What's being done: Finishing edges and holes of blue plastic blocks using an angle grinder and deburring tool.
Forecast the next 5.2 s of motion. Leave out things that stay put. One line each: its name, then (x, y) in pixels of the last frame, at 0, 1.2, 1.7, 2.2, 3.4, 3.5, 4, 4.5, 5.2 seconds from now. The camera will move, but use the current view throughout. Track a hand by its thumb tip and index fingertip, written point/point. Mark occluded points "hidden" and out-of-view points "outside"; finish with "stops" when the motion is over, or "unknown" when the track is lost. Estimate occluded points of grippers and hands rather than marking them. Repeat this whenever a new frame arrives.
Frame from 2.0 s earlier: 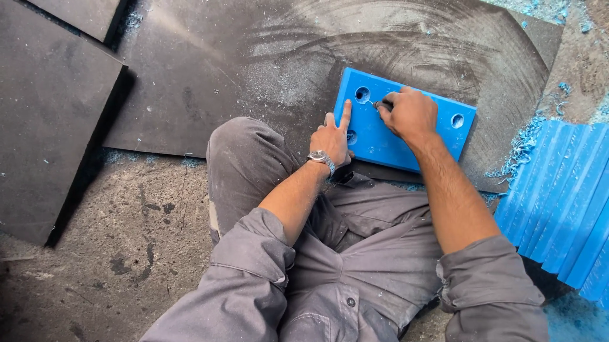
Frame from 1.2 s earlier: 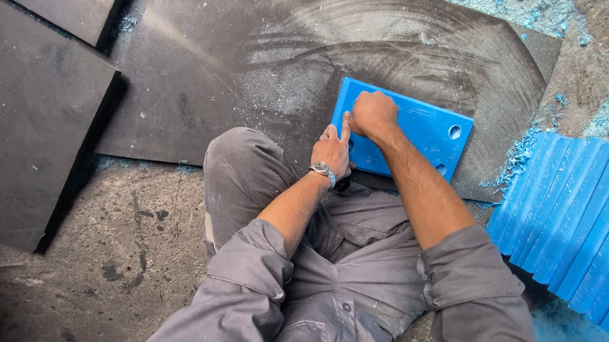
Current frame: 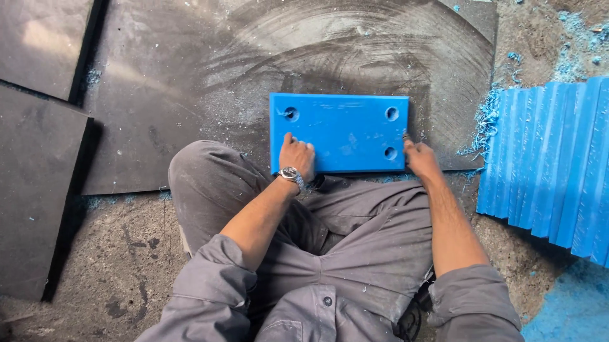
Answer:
blue plastic block with four holes: (339, 133) (322, 133) (322, 133) (321, 133) (325, 135) (323, 134) (321, 132) (324, 112) (306, 68)
hand deburring tool: (406, 138) hidden (388, 111) (383, 152) (402, 148) (399, 154) (386, 150) (400, 154) (382, 156)
left hand: (303, 161)/(304, 158) (328, 169)/(350, 144) (324, 167)/(350, 144) (324, 165)/(349, 144) (325, 165)/(351, 143) (326, 166)/(350, 142) (324, 163)/(348, 140) (340, 140)/(345, 109) (242, 117)/(247, 81)
right hand: (412, 138)/(411, 150) (377, 127)/(385, 131) (386, 112)/(407, 109) (380, 156)/(390, 154) (398, 152)/(416, 155) (400, 154)/(412, 160) (387, 150)/(400, 151) (403, 158)/(405, 165) (381, 157)/(388, 157)

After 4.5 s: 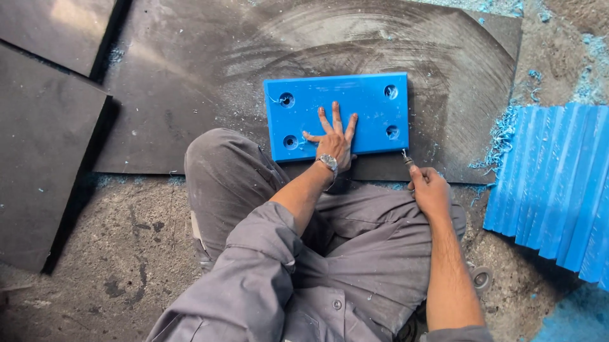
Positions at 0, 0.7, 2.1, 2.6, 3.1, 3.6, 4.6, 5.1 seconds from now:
blue plastic block with four holes: (337, 116) (325, 71) (168, 64) (208, 53) stops
blue plastic block with four holes: hidden hidden hidden hidden hidden hidden outside (396, 139)
hand deburring tool: (410, 164) (391, 164) (381, 157) (371, 165) (356, 166) (362, 165) (368, 164) (368, 164)
left hand: (350, 146)/(358, 115) (256, 114)/(264, 79) (177, 83)/(172, 71) (354, 99)/(342, 89) (350, 161)/(342, 152) (360, 172)/(361, 154) (394, 154)/(393, 145) (316, 98)/(333, 87)
right hand: (412, 169)/(414, 177) (390, 166)/(396, 167) (379, 159)/(387, 161) (370, 172)/(374, 162) (357, 172)/(365, 153) outside outside (448, 181)/(453, 157)

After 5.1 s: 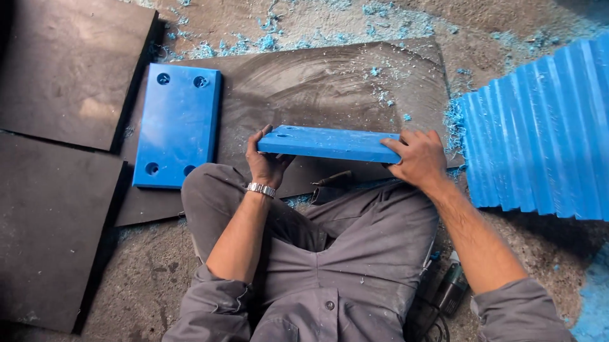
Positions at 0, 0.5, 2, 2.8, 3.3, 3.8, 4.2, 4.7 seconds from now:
blue plastic block with four holes: (331, 143) (329, 135) (328, 129) (332, 131) stops
angle grinder: (452, 284) (452, 284) (453, 250) (433, 165) (429, 165) (395, 162) (368, 159) (369, 160)
left hand: (254, 132)/(271, 122) (290, 136)/(264, 124) (289, 137)/(264, 114) (290, 139)/(270, 121) (289, 140)/(271, 123) (286, 141)/(269, 125) stops
right hand: (390, 164)/(383, 141) (377, 152)/(378, 121) (430, 263)/(438, 267) (412, 181)/(423, 177) (413, 177)/(422, 176) (379, 179)/(394, 172) (352, 180)/(371, 169) (356, 181)/(375, 170)

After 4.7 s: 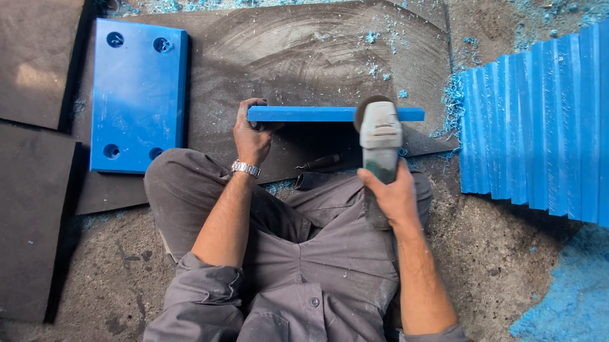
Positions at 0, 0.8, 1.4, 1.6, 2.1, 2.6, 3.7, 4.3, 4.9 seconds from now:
blue plastic block with four holes: (335, 114) (337, 112) (335, 114) (337, 114) (340, 116) (340, 123) (343, 131) stops
angle grinder: (380, 155) (309, 150) (361, 168) (312, 171) (332, 164) (476, 187) (310, 184) (427, 181) (359, 184)
left hand: (279, 120)/(260, 102) (270, 122)/(259, 102) (271, 124)/(260, 103) (270, 125)/(260, 105) (269, 124)/(264, 105) (275, 128)/(266, 110) (288, 144)/(271, 116) (281, 147)/(273, 117) (276, 147)/(275, 121)
right hand: (360, 172)/(380, 158) (294, 172)/(316, 154) (351, 183)/(354, 174) (303, 194)/(311, 176) (323, 178)/(328, 169) (466, 190)/(461, 181) (302, 191)/(307, 184) (421, 183)/(417, 181) (355, 190)/(352, 181)

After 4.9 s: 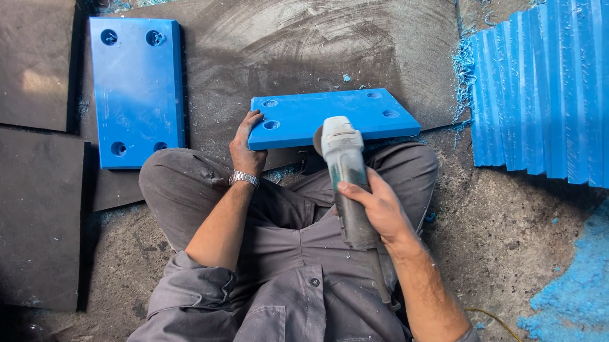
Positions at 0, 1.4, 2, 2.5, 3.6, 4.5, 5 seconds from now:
blue plastic block with four holes: (333, 118) (338, 113) (315, 91) (321, 128) stops
angle grinder: (346, 176) (488, 182) (452, 203) (438, 208) (439, 190) (416, 189) (448, 192)
left hand: (265, 140)/(261, 113) (270, 128)/(268, 109) (350, 93)/(363, 65) (289, 155)/(277, 138) (296, 151)/(286, 132) (294, 151)/(285, 132) (290, 151)/(287, 133)
right hand: (341, 184)/(341, 172) (486, 191)/(471, 180) (443, 235)/(435, 197) (422, 238)/(422, 202) (413, 217)/(425, 188) (390, 220)/(405, 190) (421, 216)/(431, 189)

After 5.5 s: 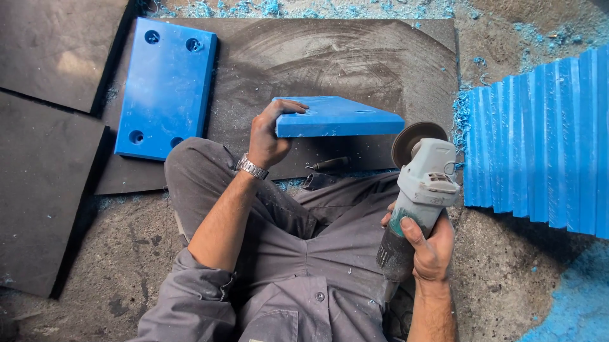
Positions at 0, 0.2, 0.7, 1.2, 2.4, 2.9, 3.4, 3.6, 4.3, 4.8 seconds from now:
blue plastic block with four holes: (336, 117) (341, 122) (351, 122) (349, 121) (355, 121) (356, 130) (355, 130) (355, 131) (362, 114) (368, 119)
angle grinder: (419, 201) (423, 201) (428, 204) (404, 194) (421, 205) (372, 240) (384, 236) (443, 234) (459, 238) (455, 250)
left hand: (295, 125)/(300, 110) (315, 131)/(316, 122) (325, 132)/(325, 120) (341, 149)/(333, 116) (343, 142)/(335, 121) (336, 161)/(336, 132) (336, 163)/(337, 132) (336, 162)/(337, 133) (412, 121)/(419, 110) (345, 115)/(356, 102)
right hand: (404, 220)/(405, 199) (409, 225)/(411, 199) (411, 225)/(414, 200) (385, 212)/(393, 192) (407, 221)/(406, 202) (366, 269)/(371, 241) (377, 257)/(375, 235) (441, 243)/(432, 225) (450, 251)/(446, 231) (444, 259)/(442, 242)

